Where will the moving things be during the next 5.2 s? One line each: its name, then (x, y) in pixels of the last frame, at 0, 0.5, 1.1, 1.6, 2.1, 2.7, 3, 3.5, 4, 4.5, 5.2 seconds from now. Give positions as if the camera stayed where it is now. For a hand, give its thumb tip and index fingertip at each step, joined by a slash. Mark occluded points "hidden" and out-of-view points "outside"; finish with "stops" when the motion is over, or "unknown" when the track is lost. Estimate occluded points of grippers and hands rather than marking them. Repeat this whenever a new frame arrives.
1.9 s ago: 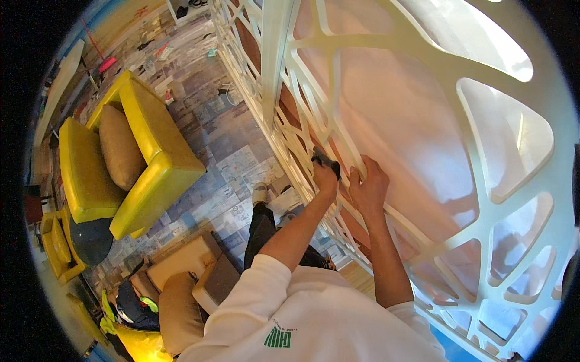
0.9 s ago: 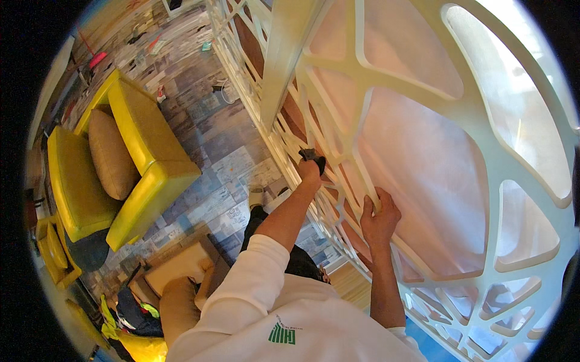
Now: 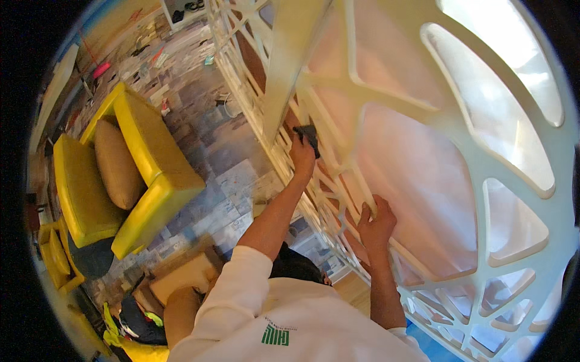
dark gray and green cleaning cloth: (308, 138) (314, 159) (330, 177) (320, 139) (330, 173) (315, 152) (335, 168) (320, 140) (334, 163) (328, 158) (300, 147)
left hand: (304, 137)/(299, 132) (316, 155)/(319, 152) (326, 170)/(328, 172) (318, 134)/(313, 132) (331, 170)/(332, 171) (315, 165)/(308, 151) (334, 177)/(334, 158) (317, 132)/(313, 125) (334, 171)/(332, 166) (328, 178)/(330, 171) (298, 157)/(292, 148)
right hand: (364, 206)/(371, 197) (334, 184)/(336, 173) (359, 176)/(361, 169) (359, 176)/(360, 169) (358, 175)/(359, 169) (357, 175)/(359, 169) (354, 174)/(356, 169) (349, 179)/(351, 175) (349, 179)/(350, 174) stops

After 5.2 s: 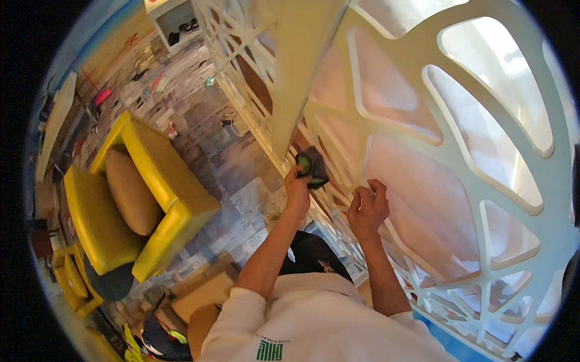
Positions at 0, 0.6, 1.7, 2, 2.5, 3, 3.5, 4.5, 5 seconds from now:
dark gray and green cleaning cloth: (312, 167) (331, 175) (309, 145) (299, 170) (304, 135) (308, 143) (303, 135) (311, 123) (322, 130)
left hand: (311, 177)/(305, 169) (334, 189)/(335, 182) (309, 161)/(312, 157) (291, 186)/(295, 177) (305, 149)/(306, 142) (307, 151)/(305, 139) (296, 129)/(296, 127) (325, 144)/(321, 133) (324, 148)/(329, 137)
right hand: (358, 195)/(359, 189) (348, 196)/(351, 189) (350, 198)/(351, 192) (349, 197)/(352, 186) (348, 188)/(349, 182) (348, 187)/(349, 182) (346, 188)/(349, 183) (343, 186)/(346, 180) (350, 188)/(351, 180)

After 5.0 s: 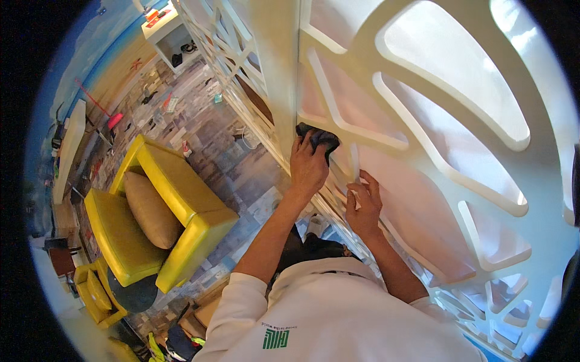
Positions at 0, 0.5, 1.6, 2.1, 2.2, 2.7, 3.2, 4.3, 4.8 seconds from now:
dark gray and green cleaning cloth: (318, 140) (344, 163) (325, 153) (314, 115) (315, 114) (311, 116) (323, 119) (263, 97) (299, 136)
left hand: (322, 157)/(326, 146) (341, 173)/(334, 153) (316, 153)/(313, 135) (313, 132)/(317, 108) (313, 135)/(317, 105) (306, 133)/(309, 111) (322, 132)/(325, 104) (249, 123)/(246, 109) (282, 168)/(292, 136)
right hand: (350, 193)/(350, 185) (361, 197)/(362, 188) (361, 198)/(362, 192) (358, 198)/(359, 192) (358, 199)/(359, 193) (355, 198)/(356, 191) (354, 197)/(356, 188) (343, 194)/(345, 187) (299, 145)/(306, 135)

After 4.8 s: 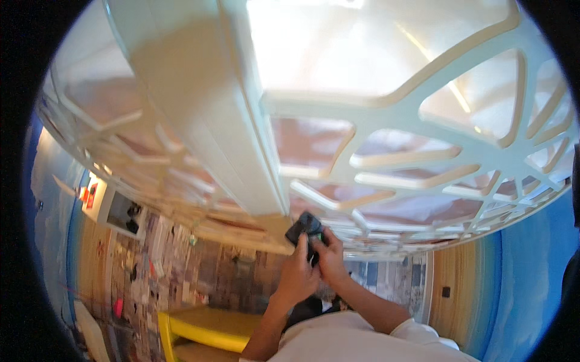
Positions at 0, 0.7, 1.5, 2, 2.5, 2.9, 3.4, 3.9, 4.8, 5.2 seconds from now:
dark gray and green cleaning cloth: (306, 232) (284, 208) (289, 210) (292, 220) (319, 204) (290, 189) (323, 203) (345, 203) (364, 209) (339, 189)
left hand: (316, 261)/(303, 236) (240, 199)/(232, 186) (258, 194)/(254, 186) (261, 199)/(256, 192) (324, 222)/(318, 204) (323, 228)/(320, 212) (316, 223)/(317, 207) (332, 221)/(331, 208) (337, 213)/(335, 208) (332, 217)/(334, 209)
right hand: (311, 238)/(308, 226) (267, 224)/(290, 201) (283, 226)/(296, 205) (295, 235)/(296, 216) (325, 221)/(329, 198) (293, 213)/(297, 180) (331, 227)/(331, 202) (337, 225)/(341, 201) (366, 220)/(366, 210) (342, 183)/(336, 179)

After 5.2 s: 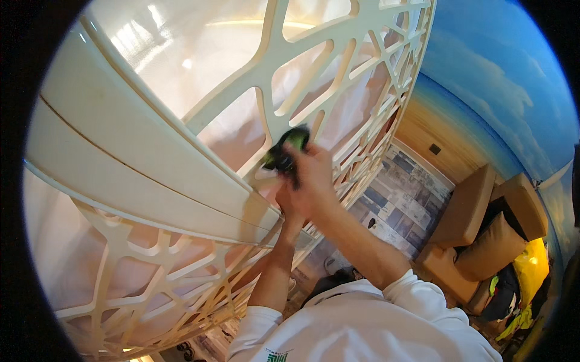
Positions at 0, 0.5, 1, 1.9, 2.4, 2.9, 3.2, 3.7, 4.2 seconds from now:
dark gray and green cleaning cloth: (286, 152) (263, 184) (316, 185) (350, 145) (338, 157) (347, 145) (374, 112) (364, 130) (382, 80)
left hand: (304, 184)/(299, 179) (299, 198)/(298, 192) (302, 182)/(295, 177) (295, 186)/(284, 182) (286, 185)/(279, 181) (286, 191)/(274, 189) (321, 188)/(310, 183) (310, 161)/(309, 164) (310, 163)/(309, 166)
right hand: (284, 146)/(278, 149) (270, 202)/(261, 175) (325, 194)/(320, 173) (358, 155)/(346, 143) (344, 169)/(333, 153) (356, 156)/(342, 141) (380, 118)/(368, 109) (369, 139)/(359, 124) (389, 78)/(389, 74)

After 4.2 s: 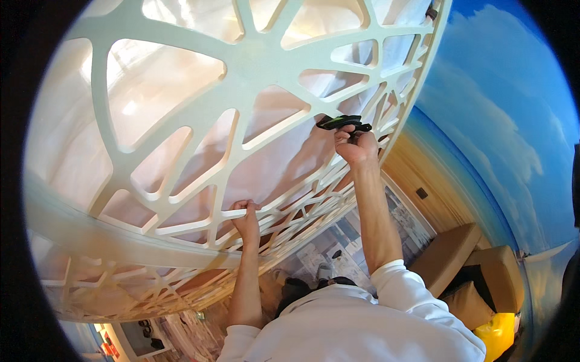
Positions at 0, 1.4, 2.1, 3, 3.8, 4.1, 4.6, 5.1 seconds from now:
dark gray and green cleaning cloth: (343, 125) (263, 203) (219, 218) (215, 200) (176, 241) (167, 223) (161, 224) (257, 158)
left hand: (250, 202)/(249, 206) (264, 214)/(250, 197) (262, 242)/(251, 230) (232, 230)/(220, 218) (236, 234)/(222, 219) (238, 231)/(224, 217) (239, 232)/(225, 217) (235, 234)/(220, 219)
right hand: (353, 123)/(353, 119) (270, 210)/(265, 200) (226, 230)/(211, 212) (229, 197)/(222, 191) (188, 251)/(172, 239) (180, 240)/(164, 229) (177, 238)/(163, 232) (255, 169)/(259, 159)

